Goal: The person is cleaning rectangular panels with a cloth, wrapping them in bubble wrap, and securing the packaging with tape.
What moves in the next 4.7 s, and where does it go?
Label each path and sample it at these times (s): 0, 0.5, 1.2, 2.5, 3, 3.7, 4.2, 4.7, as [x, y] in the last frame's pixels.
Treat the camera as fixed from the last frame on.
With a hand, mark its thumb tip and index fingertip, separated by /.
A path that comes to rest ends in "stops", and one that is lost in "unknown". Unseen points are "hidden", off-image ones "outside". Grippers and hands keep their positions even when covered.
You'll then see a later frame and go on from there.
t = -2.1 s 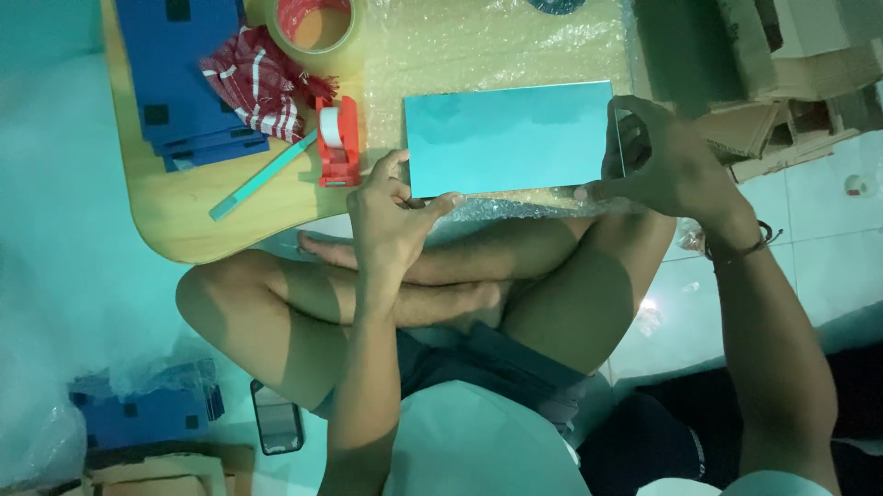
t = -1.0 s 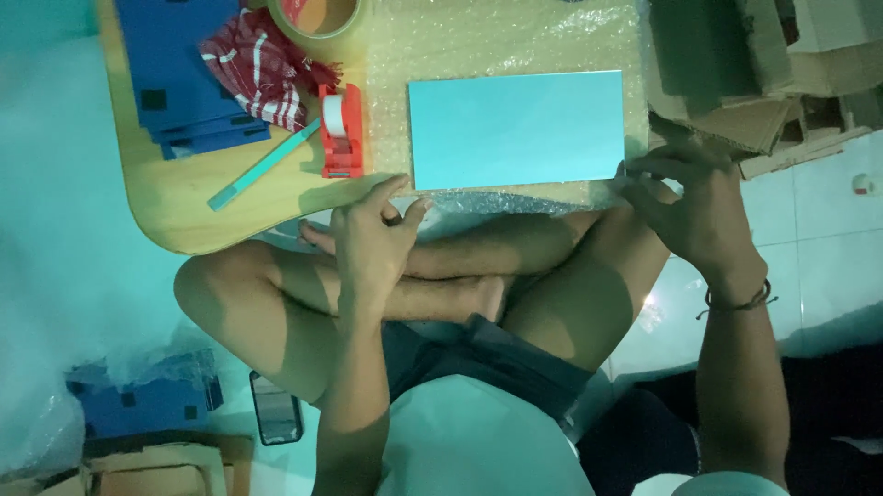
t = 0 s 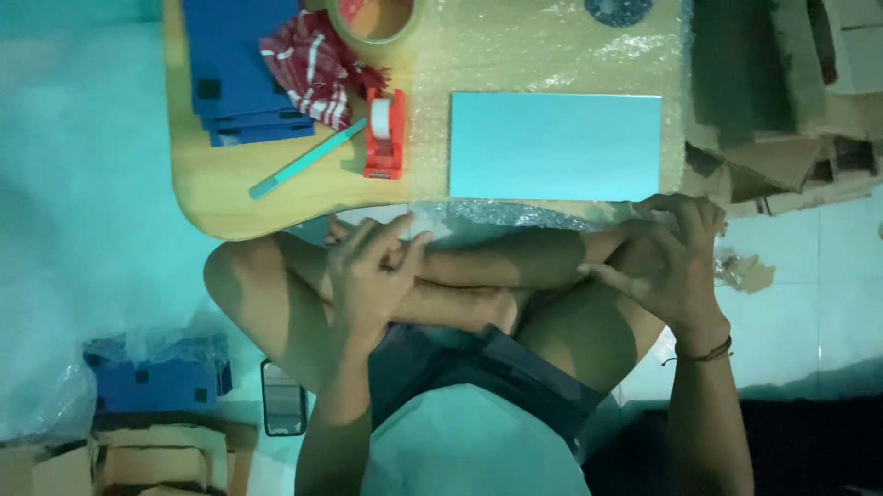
red checked cloth: [315, 69] [315, 69] [322, 63] [632, 157] [647, 142] [633, 179] [656, 182] [554, 169]
left hand: [424, 238]/[412, 217] [333, 115]/[312, 60] [297, 57]/[288, 30] [633, 165]/[632, 151] [637, 147]/[640, 136] [610, 186]/[631, 163] [633, 182]/[654, 173] [537, 180]/[538, 175]
right hand: [588, 266]/[620, 225] [626, 214]/[650, 196] [613, 225]/[652, 204] [650, 221]/[643, 214] [637, 225]/[641, 213] [648, 222]/[658, 200] [652, 218]/[629, 249] [667, 211]/[640, 244]

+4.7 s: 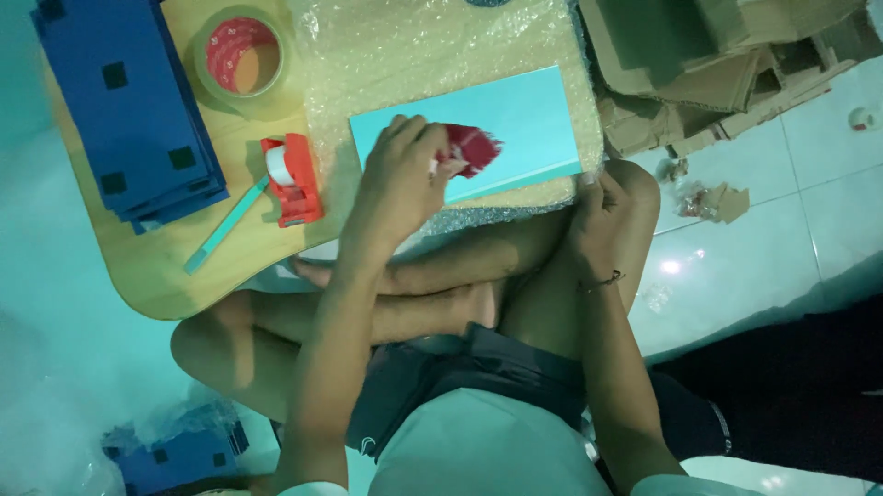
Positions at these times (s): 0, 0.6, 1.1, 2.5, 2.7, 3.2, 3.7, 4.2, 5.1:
red checked cloth: [458, 149] [423, 147] [429, 146] [500, 134] [515, 93] [494, 148] [432, 140] [496, 99] [571, 104]
left hand: [451, 163]/[447, 158] [423, 162]/[409, 160] [441, 171]/[430, 165] [492, 139]/[484, 124] [504, 96]/[496, 73] [486, 154]/[482, 151] [432, 156]/[415, 158] [500, 108]/[481, 96] [571, 109]/[565, 88]
right hand: [587, 162]/[572, 201] [590, 164]/[574, 200] [591, 166]/[573, 200] [587, 176]/[565, 177] [585, 172]/[568, 180] [578, 175]/[561, 190] [591, 163]/[571, 198] [578, 161]/[565, 196] [573, 170]/[555, 198]

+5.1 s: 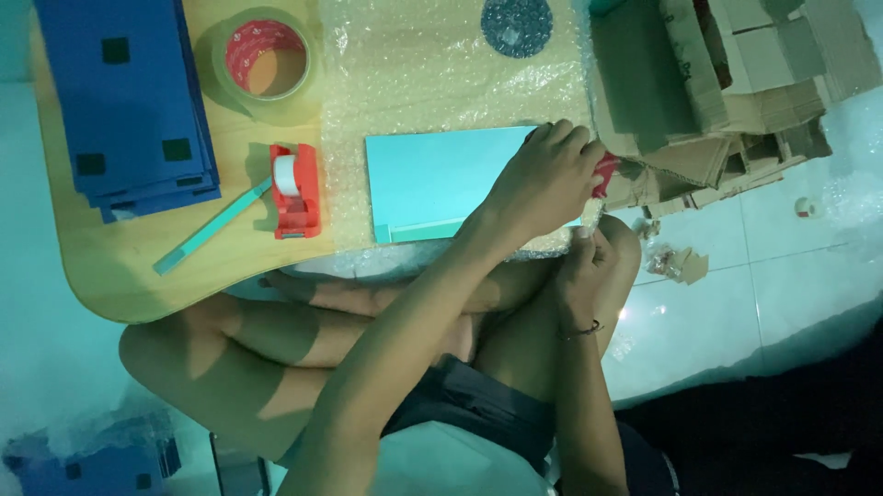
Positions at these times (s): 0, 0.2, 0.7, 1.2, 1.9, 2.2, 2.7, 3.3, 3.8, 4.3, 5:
red checked cloth: [596, 171] [590, 202] [554, 175] [603, 173] [598, 163] [596, 205] [497, 175] [454, 157] [451, 172] [464, 196] [479, 211]
left hand: [596, 175]/[591, 155] [589, 210]/[582, 194] [546, 180]/[539, 168] [596, 179]/[587, 176] [595, 167]/[584, 168] [587, 205]/[574, 207] [497, 178]/[476, 192] [455, 165]/[435, 175] [450, 184]/[435, 181] [463, 207]/[453, 200] [482, 225]/[469, 214]

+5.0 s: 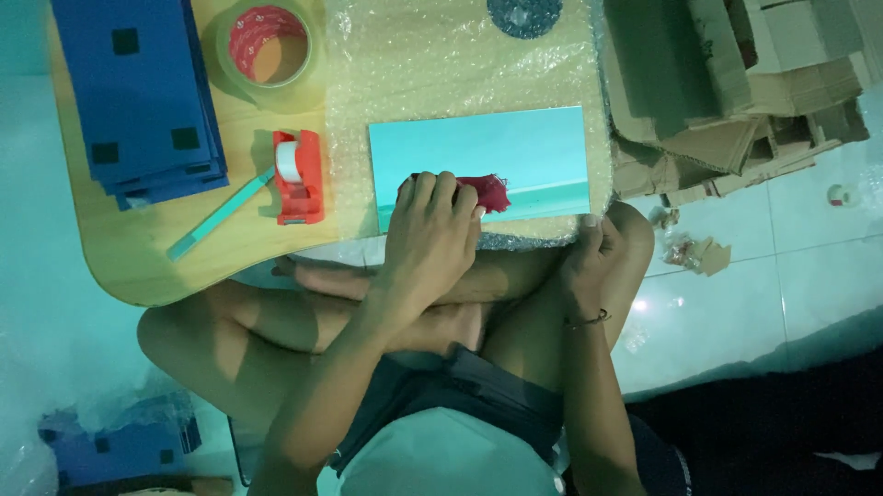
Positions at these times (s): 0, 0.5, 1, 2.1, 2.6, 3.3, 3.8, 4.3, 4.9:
red checked cloth: [477, 194] [486, 136] [539, 147] [559, 188] [560, 174] [549, 160] [509, 174] [493, 147] [565, 166]
left hand: [480, 208]/[468, 197] [484, 149]/[470, 140] [536, 157]/[522, 148] [546, 246]/[563, 221] [537, 206]/[558, 209] [539, 187]/[539, 191] [487, 199]/[498, 199] [483, 170]/[484, 165] [563, 186]/[564, 180]
right hand: [594, 209]/[571, 239] [595, 206]/[571, 246] [585, 202]/[565, 237] [597, 211]/[570, 241] [590, 211]/[576, 244] [594, 207]/[579, 245] [599, 206]/[580, 241] [615, 213]/[639, 195] [584, 214]/[590, 201]

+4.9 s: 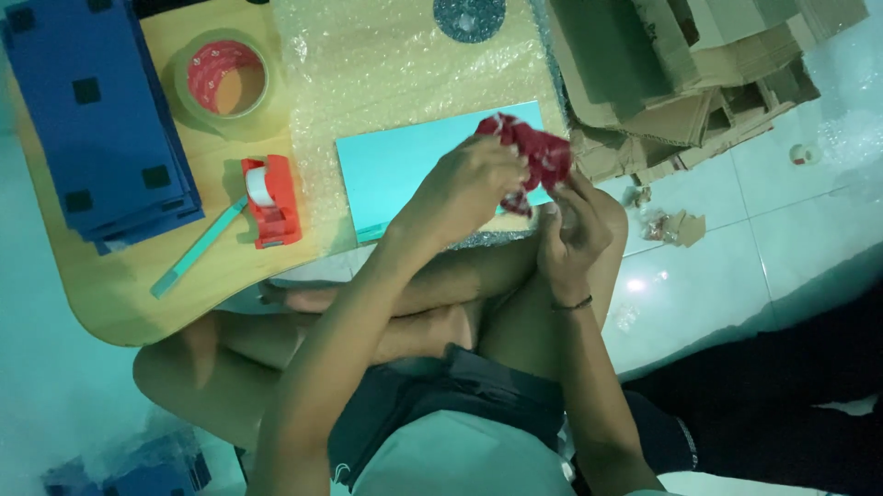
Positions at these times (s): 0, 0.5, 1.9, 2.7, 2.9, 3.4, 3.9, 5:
red checked cloth: [524, 156] [542, 163] [543, 138] [542, 137] [538, 161] [524, 122] [506, 162] [466, 166]
left hand: [525, 176]/[526, 169] [526, 204]/[546, 184] [542, 172]/[554, 161] [536, 175]/[547, 173] [521, 196]/[533, 196] [517, 144]/[526, 145] [478, 206]/[488, 194] [410, 184]/[436, 171]
right hand: [549, 201]/[555, 187] [558, 205]/[559, 190] [558, 204]/[560, 187] [558, 202]/[555, 185] [558, 203]/[557, 188] [567, 190]/[577, 154] [497, 223]/[506, 176] [464, 224]/[475, 172]

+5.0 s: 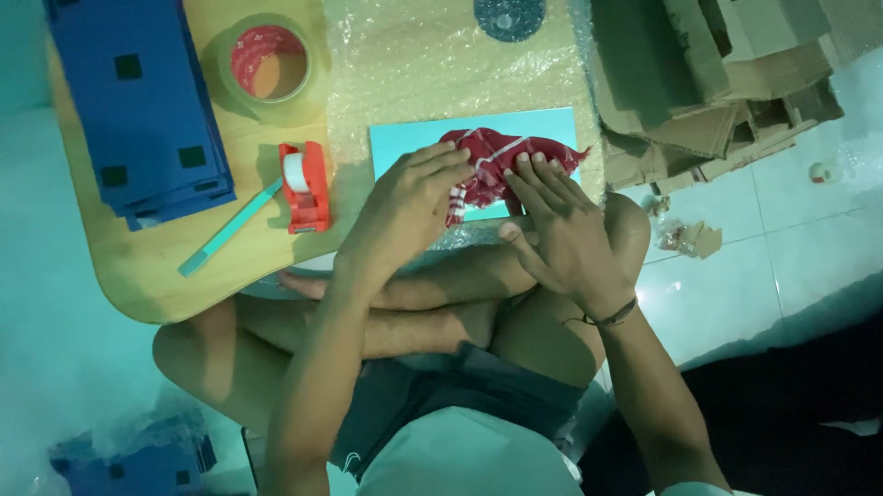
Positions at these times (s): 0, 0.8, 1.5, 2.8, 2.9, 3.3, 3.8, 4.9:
red checked cloth: [499, 165] [465, 148] [414, 124] [538, 176] [545, 169] [549, 123] [503, 106] [426, 173]
left hand: [443, 180]/[470, 169] [428, 199]/[451, 165] [414, 182]/[401, 133] [516, 211]/[521, 192] [525, 205]/[529, 185] [527, 162]/[534, 138] [488, 149]/[490, 128] [431, 251]/[417, 198]
right hand: [495, 223]/[507, 172] [468, 206]/[476, 159] [412, 191]/[418, 142] [533, 255]/[533, 200] [551, 238]/[545, 196] [541, 181]/[547, 157] [491, 167]/[503, 138] [413, 270]/[430, 206]

